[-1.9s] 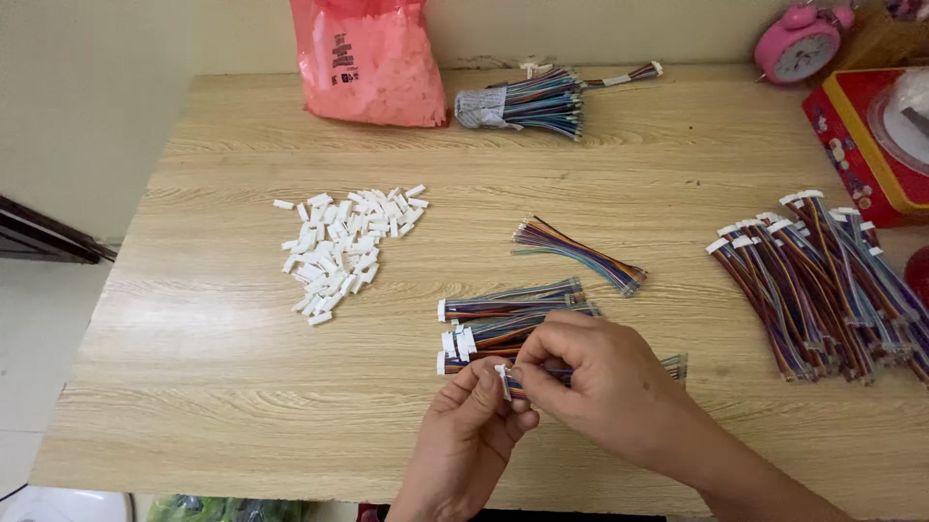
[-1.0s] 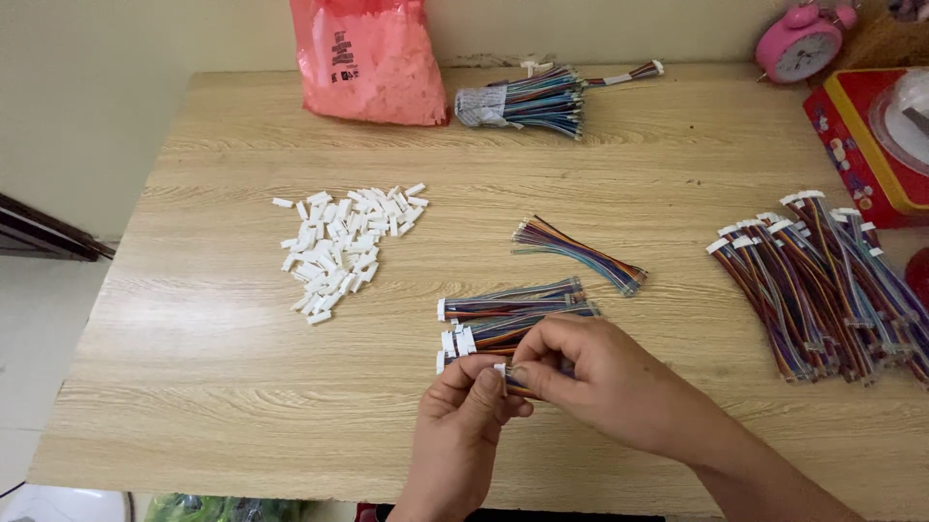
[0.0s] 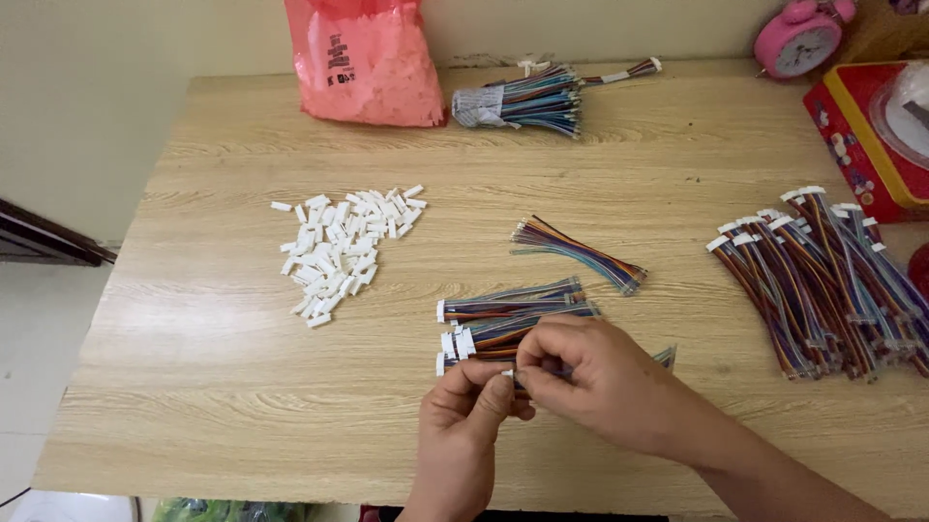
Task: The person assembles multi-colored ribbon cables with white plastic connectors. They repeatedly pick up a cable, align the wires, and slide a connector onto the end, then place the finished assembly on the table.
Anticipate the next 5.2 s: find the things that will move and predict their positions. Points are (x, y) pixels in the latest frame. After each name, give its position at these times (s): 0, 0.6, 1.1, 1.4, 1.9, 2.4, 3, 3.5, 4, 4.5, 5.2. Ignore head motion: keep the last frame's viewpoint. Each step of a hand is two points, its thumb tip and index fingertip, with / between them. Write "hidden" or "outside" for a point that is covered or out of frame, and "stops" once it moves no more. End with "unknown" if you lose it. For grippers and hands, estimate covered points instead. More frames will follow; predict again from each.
multi-colored ribbon cable: (592, 377) (590, 385) (589, 388) (585, 387) (588, 386) (561, 374) (593, 397) (605, 396) (601, 397) (601, 408) (609, 399)
white plastic connector: (508, 378) (498, 380) (498, 380) (492, 376) (495, 379) (478, 368) (501, 393) (503, 388) (500, 390) (499, 404) (503, 392)
left hand: (504, 382)/(512, 379) (491, 376)/(505, 373) (490, 379)/(502, 374) (485, 377)/(497, 372) (490, 380)/(500, 377) (470, 364)/(485, 363) (487, 383)/(498, 383) (485, 378)/(502, 373) (483, 379)/(496, 376) (491, 380)/(506, 381) (484, 375)/(503, 378)
right hand: (520, 378)/(538, 380) (514, 384)/(536, 381) (511, 379)/(527, 373) (505, 376)/(520, 375) (509, 378)/(526, 377) (529, 365)/(545, 366) (521, 389)/(538, 388) (519, 399)/(538, 383) (517, 401)/(533, 382) (520, 396)/(532, 383) (526, 400)/(538, 387)

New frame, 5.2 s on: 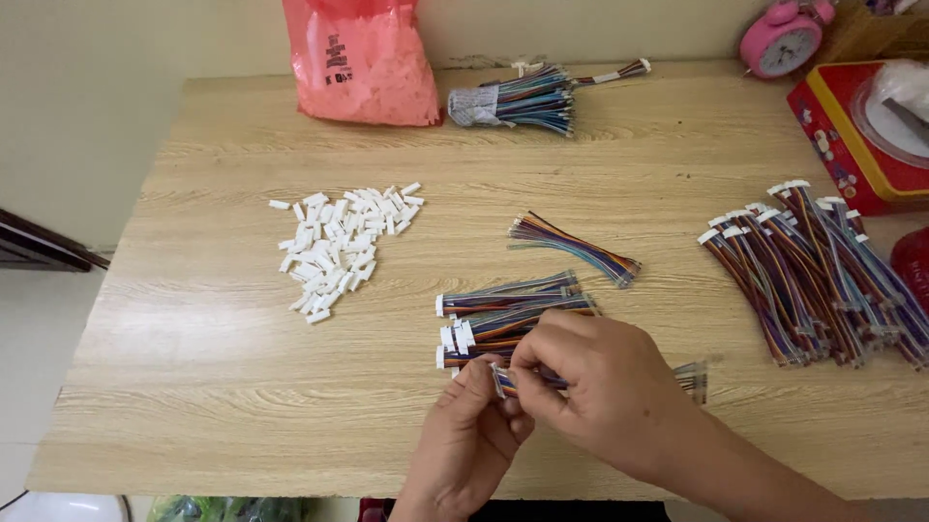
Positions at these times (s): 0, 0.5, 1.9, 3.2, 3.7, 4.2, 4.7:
left hand: (478, 364)/(497, 366) (475, 368)/(497, 372) (482, 366)/(503, 366) (484, 362)/(501, 365) (491, 371)/(501, 369) (494, 377)/(502, 373) (492, 379)/(502, 376)
right hand: (519, 384)/(531, 371) (518, 386)/(533, 376) (522, 385)/(536, 369) (509, 372)/(527, 371) (518, 383)/(536, 381) (516, 383)/(528, 385) (518, 388)/(539, 388)

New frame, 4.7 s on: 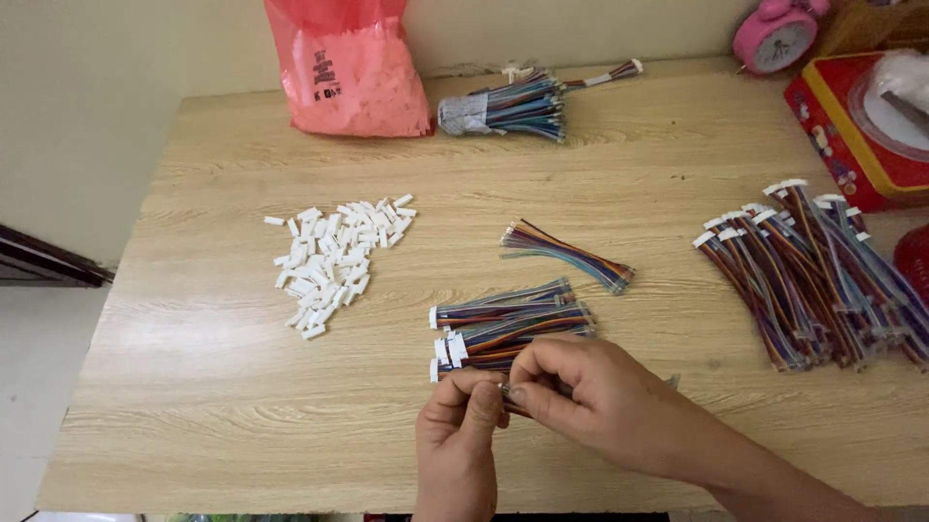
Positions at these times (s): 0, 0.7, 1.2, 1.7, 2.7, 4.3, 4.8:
multi-colored ribbon cable: (589, 391) (592, 333) (557, 323) (571, 327) (583, 322) hidden hidden
left hand: (490, 388)/(500, 385) (490, 334)/(501, 336) (475, 307)/(488, 311) (489, 326)/(496, 316) (486, 319)/(492, 316) unknown
right hand: (513, 398)/(534, 398) (514, 334)/(524, 325) (508, 319)/(522, 321) (519, 322)/(530, 317) (502, 325)/(515, 313) unknown

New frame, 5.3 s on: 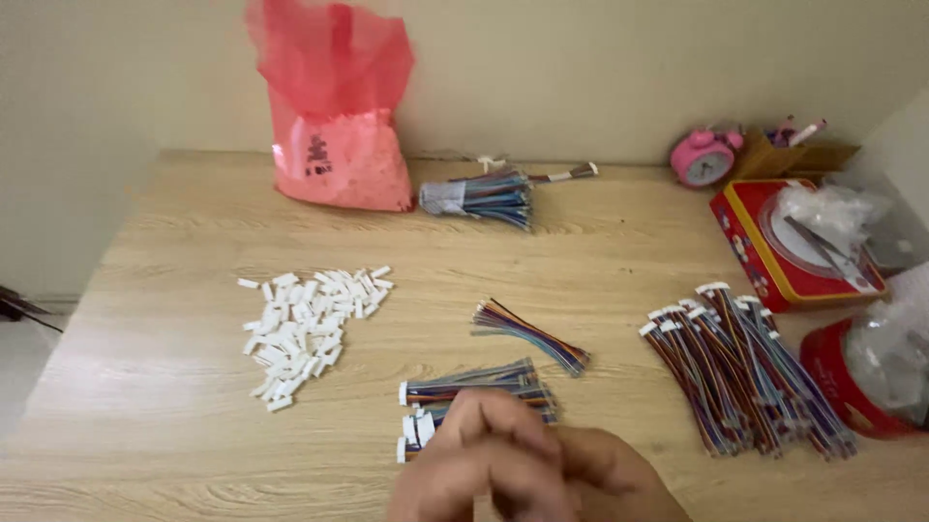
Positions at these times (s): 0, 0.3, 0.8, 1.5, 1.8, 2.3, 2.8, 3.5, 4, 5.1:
multi-colored ribbon cable: hidden (517, 407) (488, 416) (474, 414) (459, 419) (454, 421) (453, 425) (450, 426) stops
left hand: (558, 485)/(541, 478) (505, 399)/(503, 393) (508, 406)/(491, 383) (502, 405)/(502, 394) (500, 399)/(504, 404) (500, 404)/(498, 405) (501, 406)/(498, 407) (495, 409)/(493, 406) (500, 410)/(495, 405) (503, 413)/(496, 402)
right hand: (539, 473)/(520, 451) (544, 398)/(534, 391) (533, 401)/(531, 397) (530, 393)/(530, 392) (527, 393)/(521, 388) (526, 399)/(525, 401) (531, 402)/(530, 403) (524, 403)/(528, 406) (524, 411)/(529, 408) (529, 408)/(533, 403)

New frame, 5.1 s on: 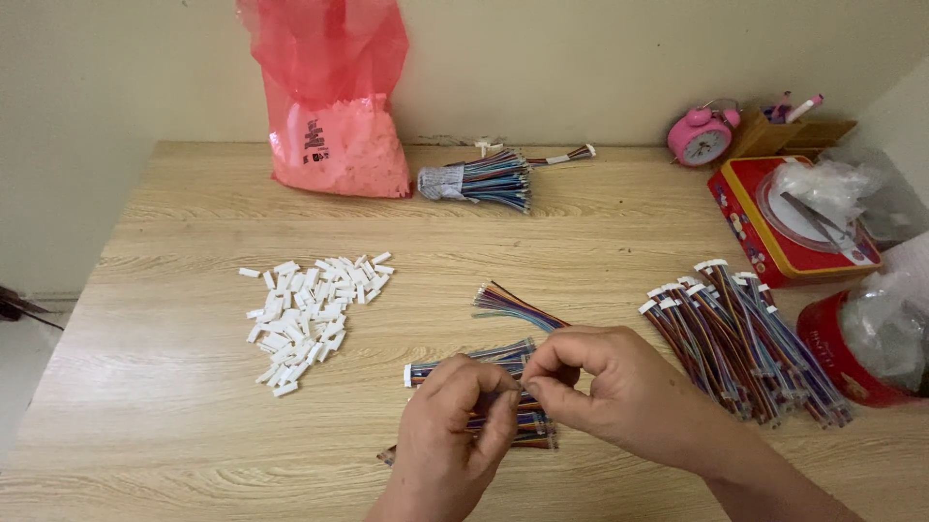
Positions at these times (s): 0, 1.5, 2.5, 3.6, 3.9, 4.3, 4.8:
multi-colored ribbon cable: (453, 415) (459, 432) (519, 401) (544, 363) (540, 377) (535, 407) (545, 417)
left hand: (510, 398)/(503, 387) (513, 401)/(510, 388) (476, 345)/(484, 352) (474, 364)/(483, 365) (467, 356)/(474, 362) (469, 357)/(476, 363) (474, 368)/(475, 376)
right hand: (536, 393)/(540, 388) (534, 406)/(540, 389) (503, 357)/(486, 361) (508, 376)/(521, 363) (499, 377)/(510, 365) (494, 381)/(495, 367) (495, 380)/(503, 381)

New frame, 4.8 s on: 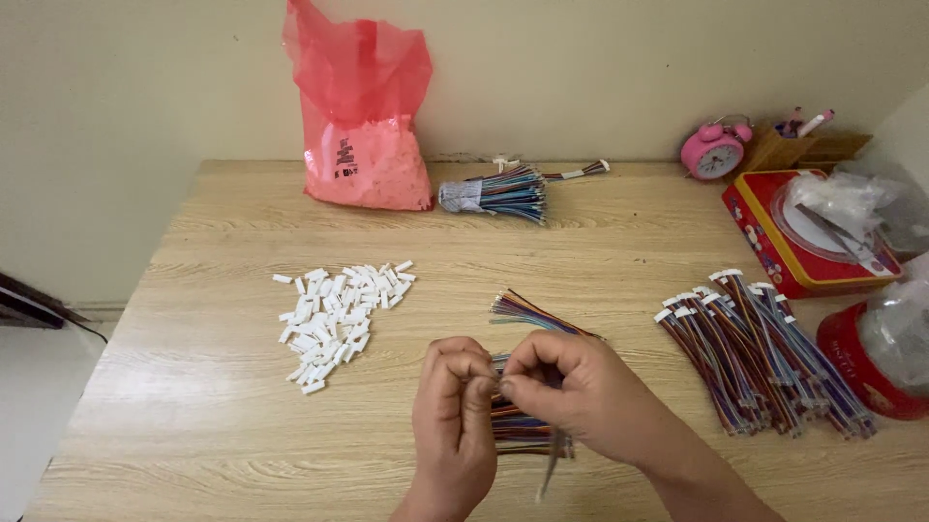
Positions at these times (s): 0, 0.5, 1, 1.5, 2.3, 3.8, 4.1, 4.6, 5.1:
multi-colored ribbon cable: (555, 421) (559, 399) (581, 385) (568, 397) (616, 379) (579, 411) stops
left hand: (487, 373)/(488, 381) (497, 375)/(505, 376) (482, 353)/(489, 360) (488, 366)/(491, 340) (544, 444)/(544, 418) (500, 403)/(512, 395) (503, 405)/(512, 394) (509, 412)/(516, 401) (504, 403)/(511, 395)
right hand: (508, 386)/(515, 387) (515, 382)/(515, 371) (533, 371)/(539, 364) (527, 363)/(523, 366) (666, 302)/(654, 302) (533, 400)/(544, 394) (533, 398)/(546, 395) (531, 400)/(541, 398) (527, 402)/(536, 407)

